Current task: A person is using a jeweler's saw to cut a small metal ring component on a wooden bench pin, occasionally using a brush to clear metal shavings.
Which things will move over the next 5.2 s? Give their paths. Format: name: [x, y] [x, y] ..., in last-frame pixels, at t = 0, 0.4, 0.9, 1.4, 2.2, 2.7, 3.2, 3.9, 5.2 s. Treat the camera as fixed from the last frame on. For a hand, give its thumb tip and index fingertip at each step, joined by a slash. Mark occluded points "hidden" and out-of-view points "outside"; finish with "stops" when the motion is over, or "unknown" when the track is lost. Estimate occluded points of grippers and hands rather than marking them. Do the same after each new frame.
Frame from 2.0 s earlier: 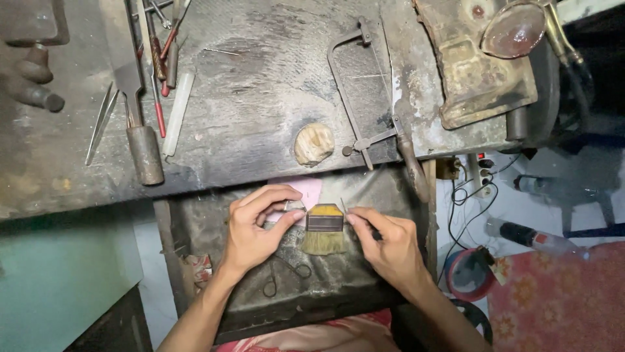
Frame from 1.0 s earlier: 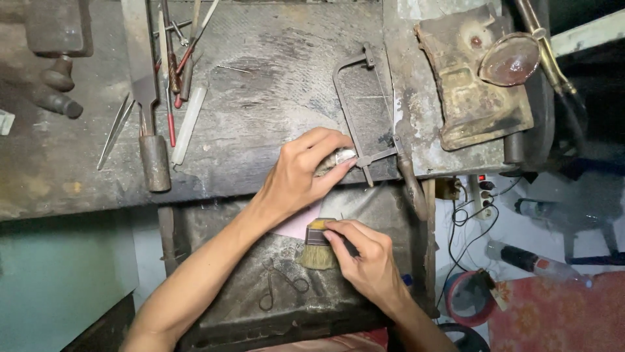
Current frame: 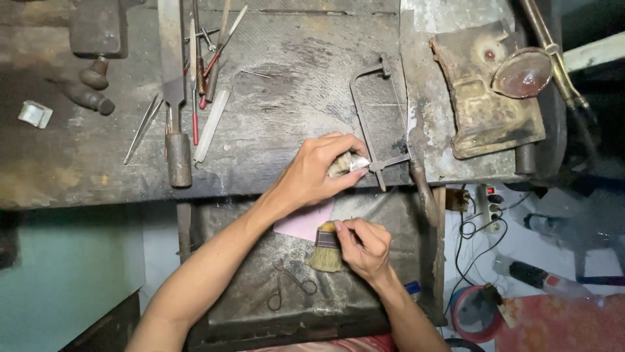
large flat file with wooden handle: [173, 88] [173, 88] [173, 88] [173, 88] [173, 88] [173, 88] [173, 88] [173, 90] [149, 90]
right hand: [339, 221]/[339, 232] [351, 215]/[349, 223] [394, 234]/[367, 212] [288, 268]/[292, 250] [315, 238]/[321, 220] [317, 235]/[321, 222] [323, 235]/[322, 227] [182, 187]/[168, 161] [146, 198]/[129, 173]

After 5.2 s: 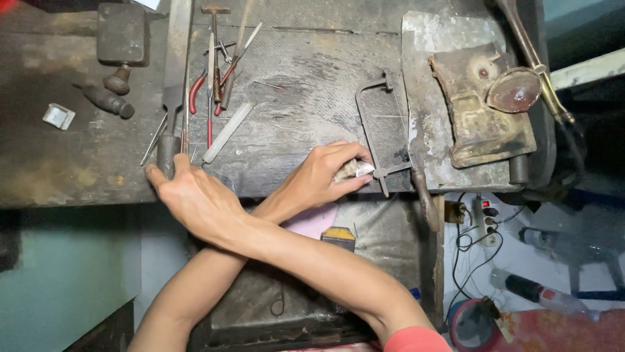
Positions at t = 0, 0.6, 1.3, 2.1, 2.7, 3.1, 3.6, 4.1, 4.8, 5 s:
small silver ring: [364, 169] [364, 168] [350, 170] [353, 219] [345, 222] [342, 179] [328, 178] [324, 178] stops
red-handled needle file: [210, 103] [205, 66] [412, 182] [374, 206] [357, 206] [380, 195] [372, 198] [342, 198] stops
left hand: [369, 178]/[368, 162] [372, 179]/[368, 164] [356, 178]/[351, 156] [340, 234]/[324, 247] [344, 229]/[350, 208] [342, 187]/[342, 175] [329, 182]/[327, 168] [322, 183]/[323, 169] [320, 183]/[321, 174] [320, 182]/[322, 176]
right hand: [164, 191]/[149, 167] [203, 121]/[197, 102] [405, 221]/[404, 207] [357, 228]/[357, 225] [348, 231]/[343, 230] [375, 223]/[370, 206] [372, 229]/[367, 211] [345, 228]/[347, 204] stops

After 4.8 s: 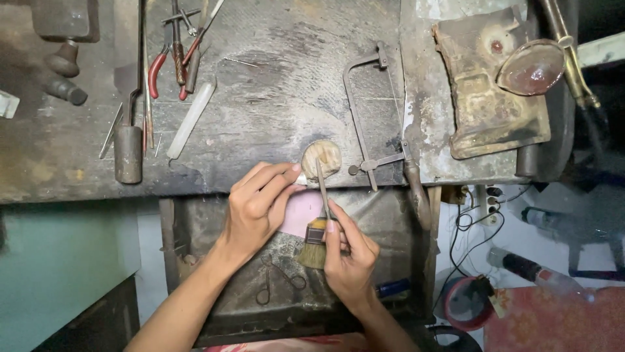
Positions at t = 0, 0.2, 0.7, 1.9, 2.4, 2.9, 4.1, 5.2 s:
red-handled needle file: [324, 196] [319, 197] [314, 192] [304, 175] [308, 192] [310, 195] [309, 196] [299, 164]
left hand: [297, 180]/[299, 171] [297, 181]/[299, 173] [286, 177]/[295, 168] [284, 172]/[293, 175] [277, 174]/[288, 172] [278, 173]/[287, 170] [283, 169]/[280, 188] [287, 170]/[289, 184]
right hand: [330, 225]/[332, 204] [327, 226]/[329, 204] [324, 223]/[323, 204] [317, 209]/[305, 191] [319, 227]/[311, 208] [321, 230]/[315, 213] [322, 234]/[314, 217] [316, 201]/[302, 184]

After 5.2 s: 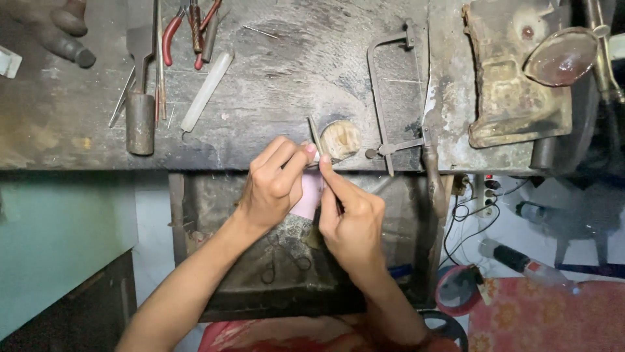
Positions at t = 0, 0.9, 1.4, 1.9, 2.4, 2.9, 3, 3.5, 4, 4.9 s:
red-handled needle file: [318, 145] [318, 141] [322, 154] [328, 178] [346, 173] [327, 168] [326, 166] [321, 152] [327, 175] [325, 161]
left hand: [307, 150]/[308, 164] [308, 151]/[308, 165] [306, 149]/[305, 159] [302, 148]/[306, 154] [299, 148]/[307, 156] [300, 150]/[312, 149] [301, 149]/[311, 150] [306, 150]/[313, 158] stops
right hand: [334, 184]/[321, 165] [332, 181]/[320, 159] [336, 192]/[327, 171] [338, 213]/[333, 195] [348, 210]/[351, 192] [336, 202]/[335, 182] [335, 200]/[333, 181] [333, 192]/[326, 174] [338, 212]/[333, 193] [338, 199]/[332, 181]

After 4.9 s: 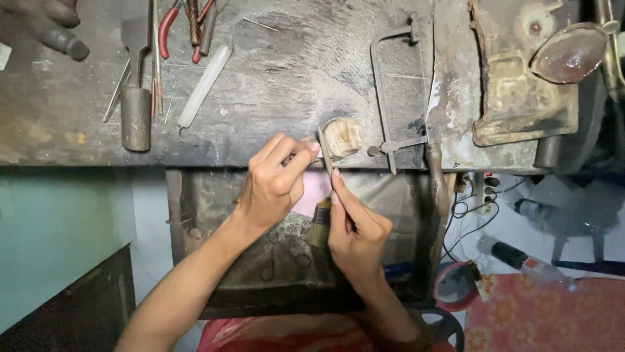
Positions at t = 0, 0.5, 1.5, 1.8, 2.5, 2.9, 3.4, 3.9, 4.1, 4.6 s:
red-handled needle file: [327, 159] [326, 162] [321, 138] [327, 158] [330, 175] [334, 152] [324, 148] [318, 131] [331, 179] [329, 159]
right hand: [340, 198]/[334, 180] [339, 205]/[333, 187] [336, 181]/[328, 164] [338, 196]/[333, 180] [340, 212]/[335, 196] [344, 191]/[338, 172] [339, 185]/[330, 167] [332, 170]/[326, 150] [343, 218]/[340, 199] [342, 200]/[334, 183]

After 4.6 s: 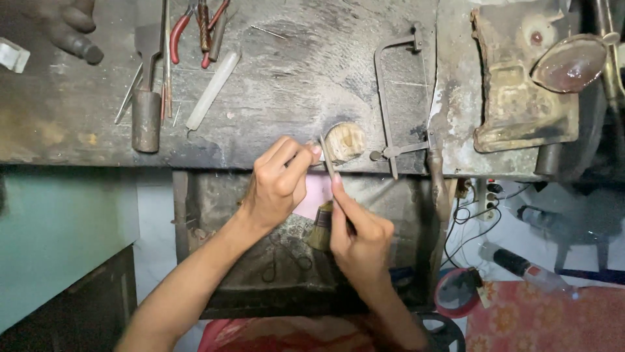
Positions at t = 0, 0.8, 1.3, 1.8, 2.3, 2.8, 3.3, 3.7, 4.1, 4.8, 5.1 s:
red-handled needle file: [329, 163] [330, 170] [322, 141] [337, 174] [333, 180] [332, 181] [332, 186] [330, 178] [328, 166] [325, 158] [330, 184]
left hand: [311, 150]/[312, 164] [301, 153]/[311, 157] [311, 154]/[317, 156] [309, 163]/[312, 154] [312, 157]/[316, 157] [310, 150]/[309, 164] [304, 148]/[314, 150] stops
right hand: [341, 204]/[335, 187] [341, 208]/[338, 186] [329, 180]/[324, 159] [343, 211]/[354, 183] [342, 215]/[342, 195] [341, 217]/[341, 201] [339, 221]/[338, 205] [338, 213]/[337, 196] [337, 203]/[332, 185] [337, 200]/[330, 180] [337, 220]/[337, 204]

